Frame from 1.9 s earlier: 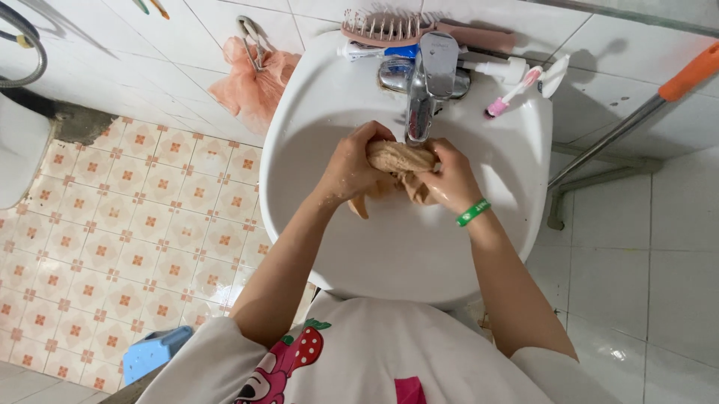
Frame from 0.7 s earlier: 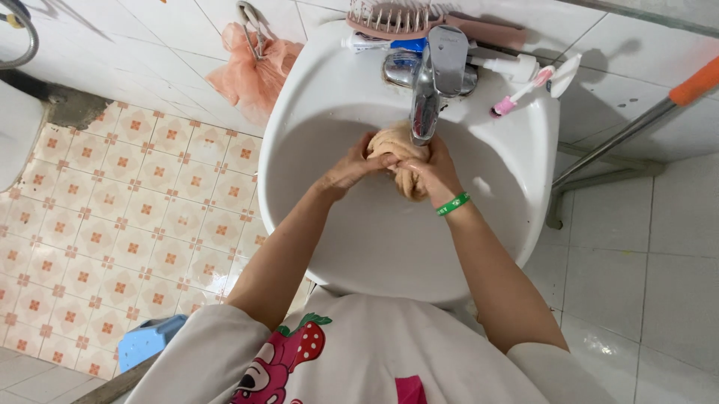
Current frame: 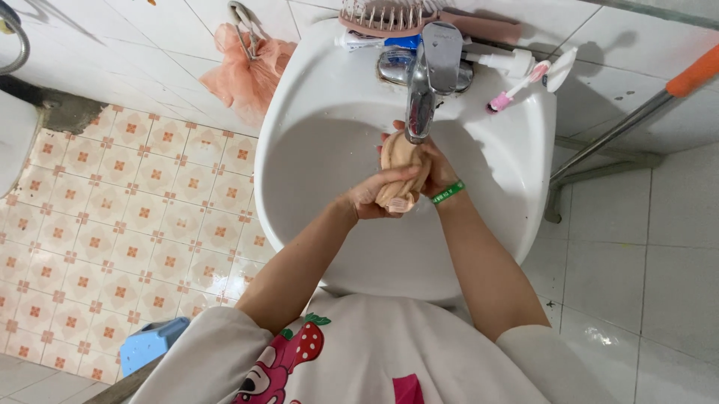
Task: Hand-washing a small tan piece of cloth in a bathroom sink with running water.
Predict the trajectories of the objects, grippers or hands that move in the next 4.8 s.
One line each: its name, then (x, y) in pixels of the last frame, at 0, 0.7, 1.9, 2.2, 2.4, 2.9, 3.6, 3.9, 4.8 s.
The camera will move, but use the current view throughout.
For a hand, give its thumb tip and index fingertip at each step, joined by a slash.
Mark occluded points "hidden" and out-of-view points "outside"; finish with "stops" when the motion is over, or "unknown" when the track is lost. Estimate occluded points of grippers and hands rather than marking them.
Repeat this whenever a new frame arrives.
small tan cloth: (401, 172) hidden (398, 209) (395, 210) (394, 211) (396, 207) (378, 172) (379, 173) (392, 185)
left hand: (413, 171)/(418, 184) (409, 179)/(395, 170) (429, 159)/(410, 151) (422, 149)/(418, 131) (438, 164)/(431, 151) (439, 149)/(432, 153) (375, 131)/(363, 134) (385, 127)/(366, 139) (410, 165)/(409, 149)
right hand: (432, 136)/(401, 121) (395, 143)/(402, 137) (424, 141)/(401, 145) (423, 145)/(402, 140) (432, 146)/(400, 146) (426, 150)/(408, 150) (373, 155)/(385, 137) (366, 172)/(385, 146) (421, 168)/(421, 154)

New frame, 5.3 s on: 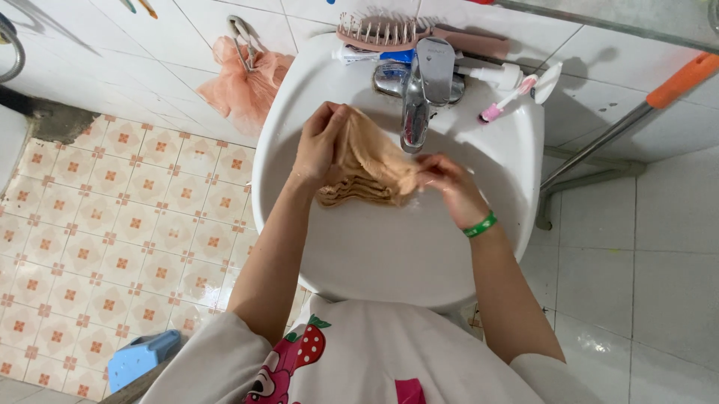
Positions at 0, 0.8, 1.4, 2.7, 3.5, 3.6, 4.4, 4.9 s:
small tan cloth: (366, 163) (356, 181) (377, 187) (354, 183) (389, 195) (385, 195) (355, 209) (354, 206)
left hand: (349, 110)/(355, 120) (437, 177)/(437, 172) (388, 136)/(385, 139) (426, 169)/(424, 167) (426, 160)/(424, 160) (431, 160)/(423, 155) (345, 213)/(340, 202) (350, 208)/(349, 202)
right hand: (414, 183)/(412, 175) (413, 157)/(393, 150) (399, 155)/(387, 162) (412, 146)/(397, 161) (446, 128)/(460, 88) (432, 136)/(442, 94) (417, 197)/(405, 178) (396, 186)/(396, 162)

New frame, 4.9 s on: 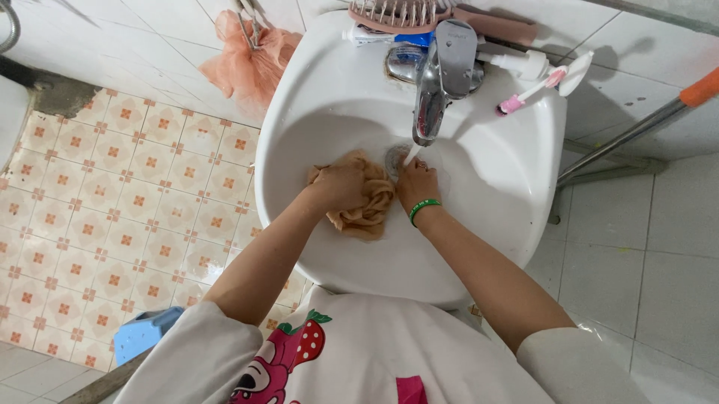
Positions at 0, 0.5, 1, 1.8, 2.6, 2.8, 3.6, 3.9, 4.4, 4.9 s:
small tan cloth: (362, 199) (359, 182) (356, 177) (393, 184) (420, 186) (418, 177) (398, 192) (398, 196) (399, 187) (399, 179)
left hand: (358, 200)/(357, 194) (468, 137)/(465, 134) (444, 177)/(449, 162) (402, 141)/(404, 142) (396, 193)/(406, 164) (395, 166)/(390, 138) (456, 195)/(447, 189) (393, 140)/(387, 145) (402, 167)/(405, 135) (404, 165)/(405, 138)
right hand: (405, 178)/(407, 152) (454, 151)/(406, 187) (427, 139)/(393, 126) (412, 148)/(413, 170) (449, 174)/(443, 171) (446, 178)/(454, 177) (431, 163)/(407, 152) (417, 164)/(405, 164) (404, 173)/(419, 150) (407, 173)/(412, 159)

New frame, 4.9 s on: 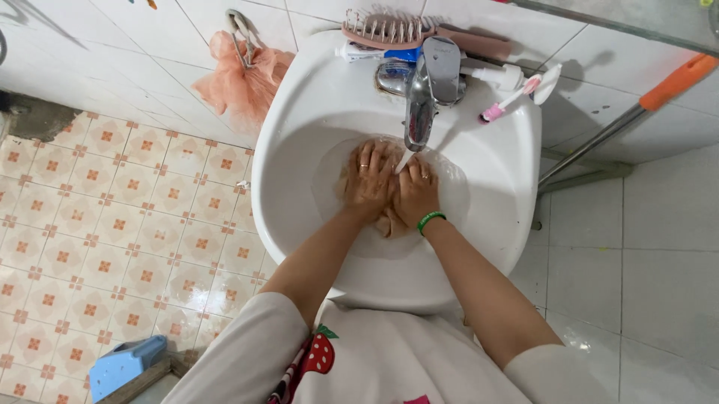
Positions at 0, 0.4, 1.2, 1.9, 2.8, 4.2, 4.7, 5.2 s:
small tan cloth: (390, 191) (399, 195) (404, 181) (370, 204) (396, 197) (395, 214) (403, 194) (363, 172)
left hand: (395, 177)/(394, 151) (413, 189)/(414, 160) (396, 191)/(397, 161) (438, 178)/(434, 178) (392, 178)/(386, 151) (423, 160)/(410, 162) (380, 154)/(369, 139) (400, 182)/(402, 151)
right hand: (398, 185)/(402, 171) (446, 142)/(460, 122) (404, 188)/(422, 165) (411, 173)/(402, 179) (407, 191)/(416, 161) (408, 173)/(384, 175) (423, 164)/(420, 180) (402, 182)/(413, 159)

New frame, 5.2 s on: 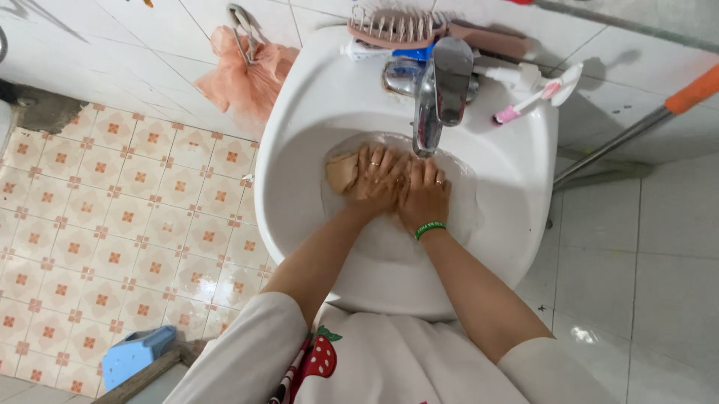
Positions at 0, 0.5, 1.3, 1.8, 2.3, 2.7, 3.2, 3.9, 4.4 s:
small tan cloth: (365, 174) (402, 184) (401, 186) (403, 181) (402, 182) (389, 207) (402, 205) stops
left hand: (403, 184)/(405, 152) (396, 151)/(392, 150) (427, 187)/(418, 186) (408, 197)/(390, 151) (400, 173)/(402, 149) (387, 186)/(366, 168) (408, 155)/(396, 154) (402, 196)/(404, 159) (391, 180)/(375, 170)
right hand: (405, 185)/(416, 161) (414, 189)/(427, 177) (413, 172)/(389, 169) (408, 191)/(421, 161) (397, 189)/(405, 159) (409, 180)/(421, 179) (420, 178)/(395, 180) (401, 203)/(410, 172) (435, 201)/(445, 195)

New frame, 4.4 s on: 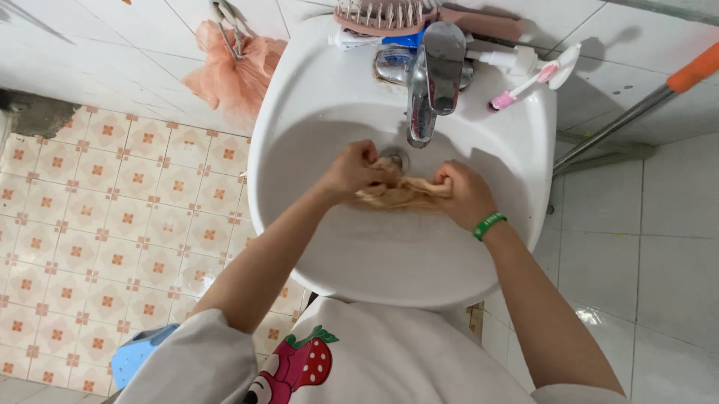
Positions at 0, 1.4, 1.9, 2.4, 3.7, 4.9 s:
small tan cloth: (399, 192) (411, 178) (433, 206) (450, 218) (405, 221) (393, 194)
left hand: (386, 173)/(369, 163) (412, 186)/(414, 171) (449, 231)/(454, 201) (437, 215)/(444, 185) (442, 186)/(438, 177) (392, 185)/(395, 153)
right hand: (432, 192)/(442, 186) (418, 156)/(393, 140) (446, 174)/(433, 179) (460, 175)/(440, 179) (431, 160)/(412, 157) (401, 181)/(411, 169)

